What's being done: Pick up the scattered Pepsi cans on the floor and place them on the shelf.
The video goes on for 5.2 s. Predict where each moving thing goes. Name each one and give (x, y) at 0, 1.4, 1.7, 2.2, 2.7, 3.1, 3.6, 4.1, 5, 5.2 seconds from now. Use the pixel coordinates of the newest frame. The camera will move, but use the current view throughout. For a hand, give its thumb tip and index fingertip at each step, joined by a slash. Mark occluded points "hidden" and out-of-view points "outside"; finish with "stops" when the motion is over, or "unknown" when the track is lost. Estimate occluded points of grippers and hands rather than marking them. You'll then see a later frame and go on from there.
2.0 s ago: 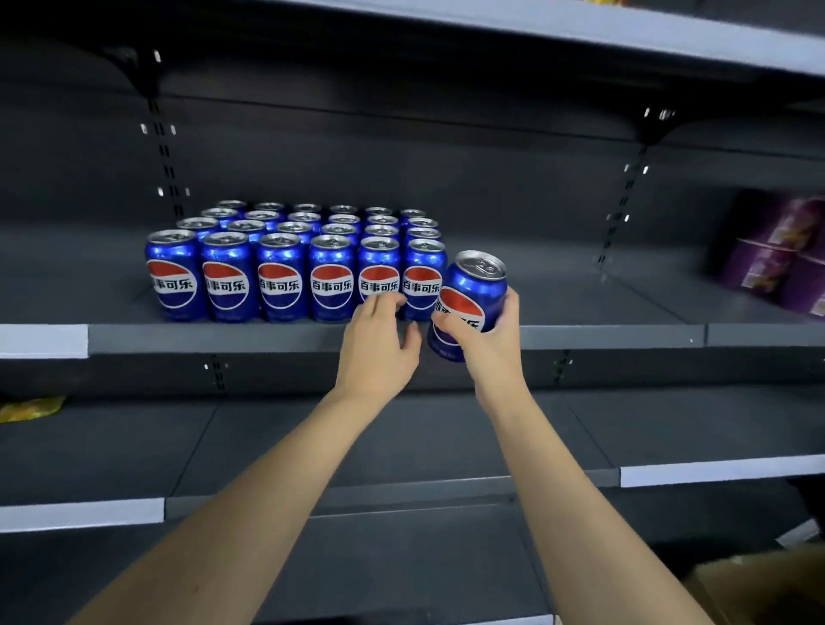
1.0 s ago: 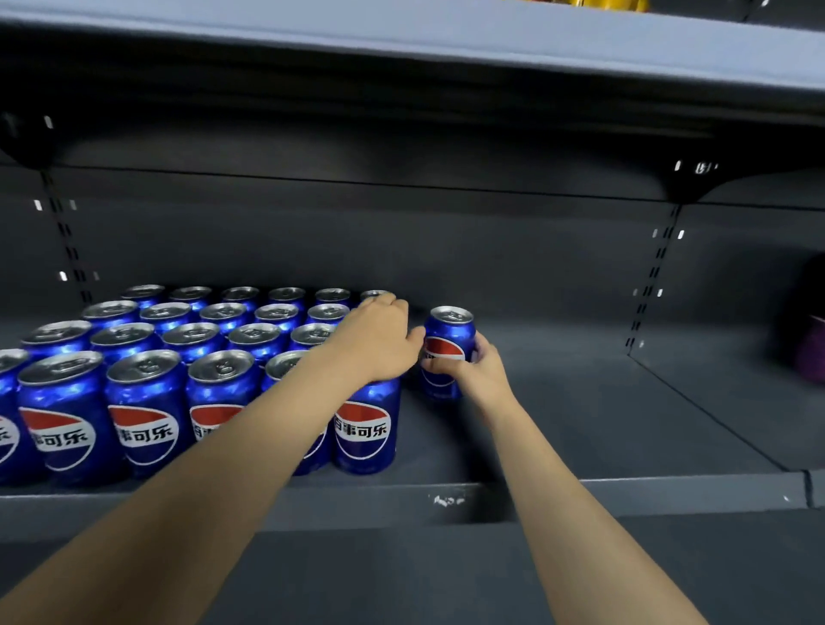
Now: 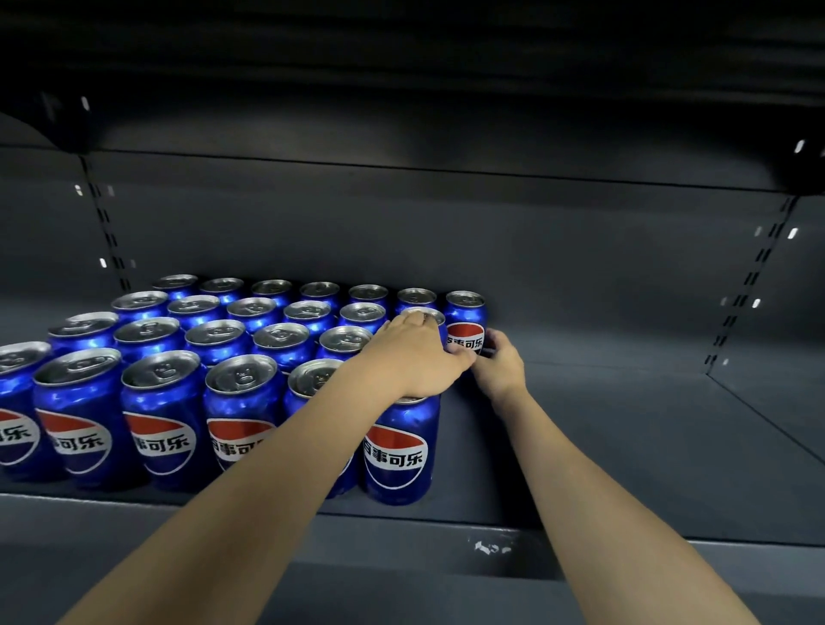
left hand: (468, 345)/(438, 310) (432, 341)/(420, 349) (449, 398)/(406, 365) outside outside outside outside outside outside outside
right hand: (450, 348)/(471, 333) (445, 386)/(452, 334) (465, 406)/(481, 378) outside outside outside outside outside outside outside

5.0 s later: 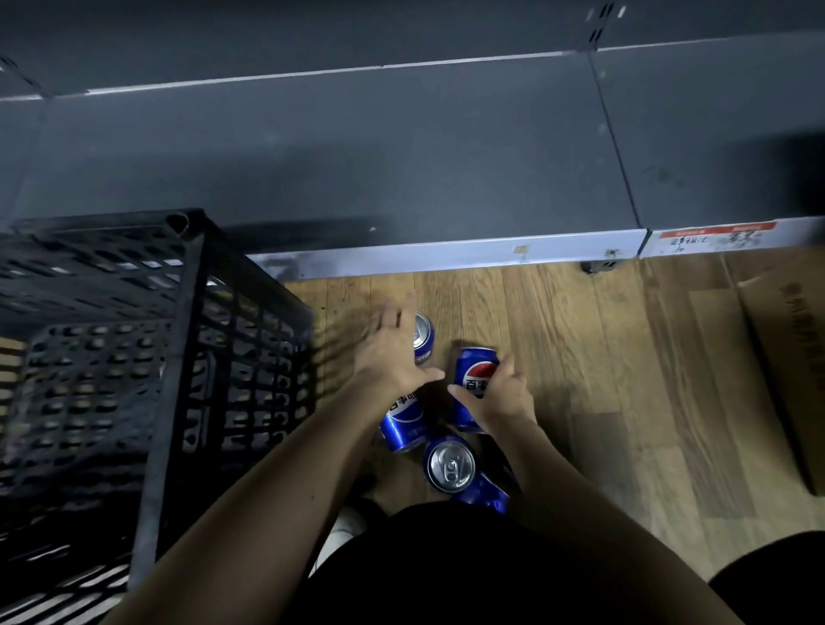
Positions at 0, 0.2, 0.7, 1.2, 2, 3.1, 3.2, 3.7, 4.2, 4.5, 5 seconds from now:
blue Pepsi can: (419, 339) (419, 338) (417, 334) (357, 114) hidden hidden hidden hidden hidden hidden hidden
blue Pepsi can: (474, 384) (474, 384) (487, 366) (648, 219) hidden hidden hidden hidden hidden hidden hidden
left hand: (443, 368)/(408, 284) (436, 364)/(417, 290) (428, 352)/(417, 298) (409, 192)/(351, 12) unknown
right hand: (449, 387)/(512, 352) (445, 387)/(505, 370) (461, 372)/(507, 352) (571, 245)/(700, 170) unknown

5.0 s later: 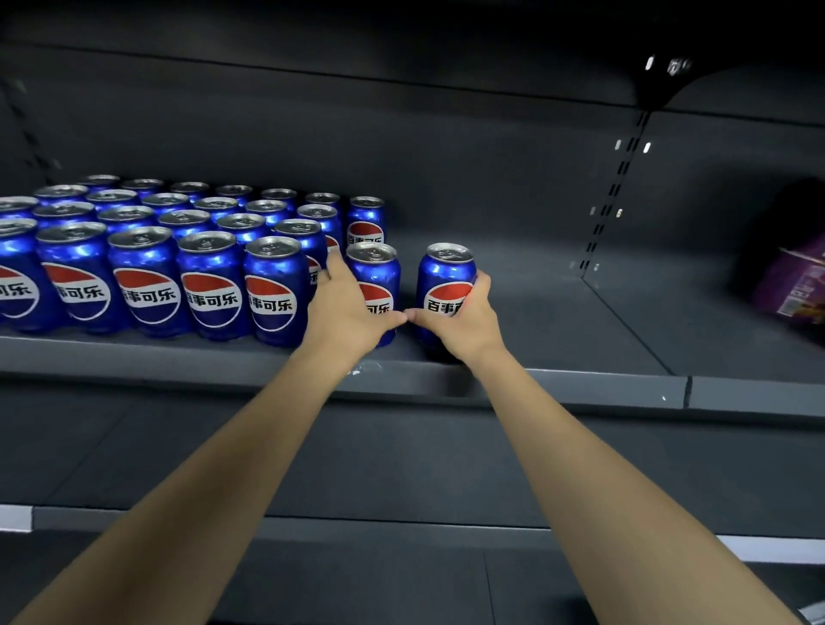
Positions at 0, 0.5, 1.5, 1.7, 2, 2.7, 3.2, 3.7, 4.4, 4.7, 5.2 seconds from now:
blue Pepsi can: (373, 294) (374, 268) (368, 238) (363, 244) (358, 227) stops
blue Pepsi can: (445, 294) (443, 288) (439, 282) (437, 284) (401, 281) (353, 268) stops
left hand: (406, 315)/(339, 245) (398, 280)/(340, 242) (382, 265)/(343, 216) (389, 279)/(373, 251) (379, 301)/(378, 306) (328, 328)/(330, 322) (332, 351)/(332, 343) (375, 486)/(375, 470) outside outside outside
right hand: (406, 312)/(459, 271) (408, 317)/(453, 278) (405, 312)/(449, 272) (414, 322)/(441, 271) (384, 317)/(413, 264) (336, 307)/(372, 260) (352, 309)/(398, 276) (404, 448)/(434, 400) outside outside outside

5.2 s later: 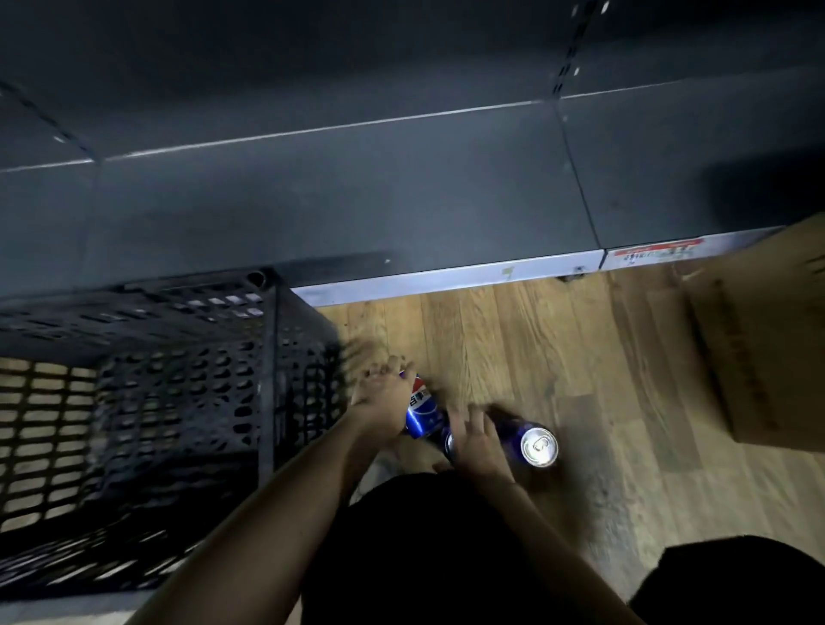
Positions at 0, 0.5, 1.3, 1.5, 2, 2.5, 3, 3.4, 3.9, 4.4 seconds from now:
blue Pepsi can: (419, 406) (419, 409) (425, 404) (429, 387) (375, 225) hidden hidden hidden hidden hidden
blue Pepsi can: (449, 441) (456, 444) (470, 417) (484, 394) (811, 166) hidden hidden hidden hidden hidden
left hand: (405, 411)/(409, 361) (414, 404)/(436, 377) (413, 419)/(419, 376) (419, 408)/(415, 364) (380, 356)/(358, 182) unknown
right hand: (430, 460)/(457, 400) (450, 435)/(437, 400) (463, 438)/(462, 395) (476, 406)/(478, 366) (754, 234)/(779, 59) unknown

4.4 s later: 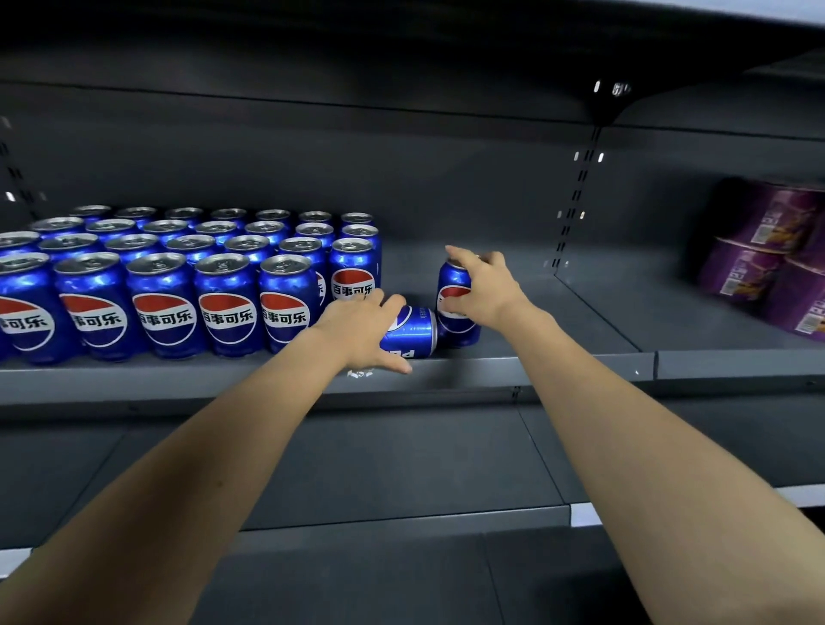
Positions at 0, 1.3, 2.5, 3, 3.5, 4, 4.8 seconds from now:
blue Pepsi can: (400, 331) (384, 315) (347, 306) stops
blue Pepsi can: (458, 303) (461, 297) (461, 297) (461, 297) (460, 297) (438, 285) (399, 252)
left hand: (413, 364)/(402, 299) (361, 290)/(393, 294) (360, 317)/(358, 250) (359, 311)/(360, 246) (397, 280)/(370, 229) (400, 236)/(368, 207) (400, 240)/(377, 254)
right hand: (443, 298)/(449, 244) (383, 351)/(397, 295) (330, 341)/(364, 318) (361, 321)/(392, 302) (443, 281)/(484, 240) (423, 293)/(462, 254) (386, 270)/(416, 236)

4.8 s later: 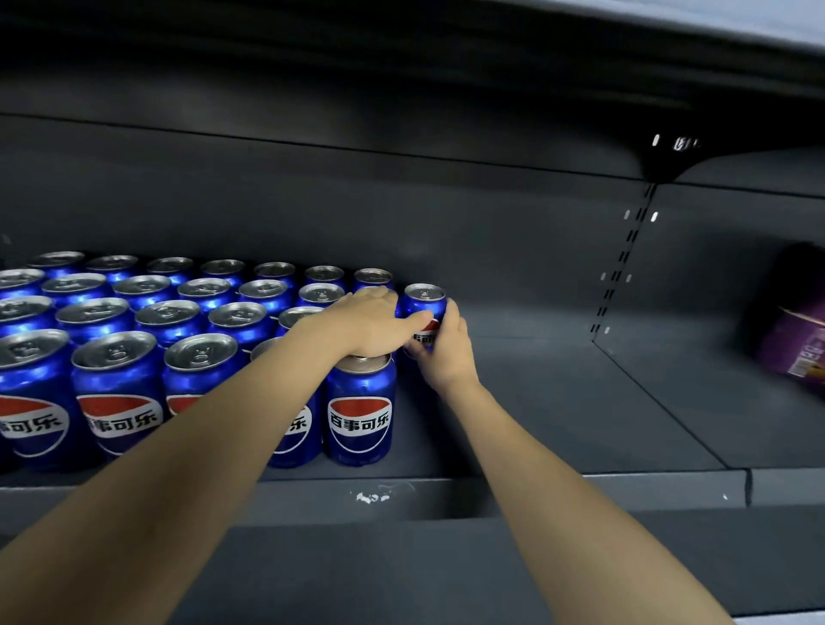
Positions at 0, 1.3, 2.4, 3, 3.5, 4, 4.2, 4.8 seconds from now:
left hand: (427, 314)/(396, 324) (442, 308)/(403, 313) outside outside outside outside outside outside
right hand: (405, 340)/(441, 299) (432, 343)/(467, 319) outside outside outside outside outside outside

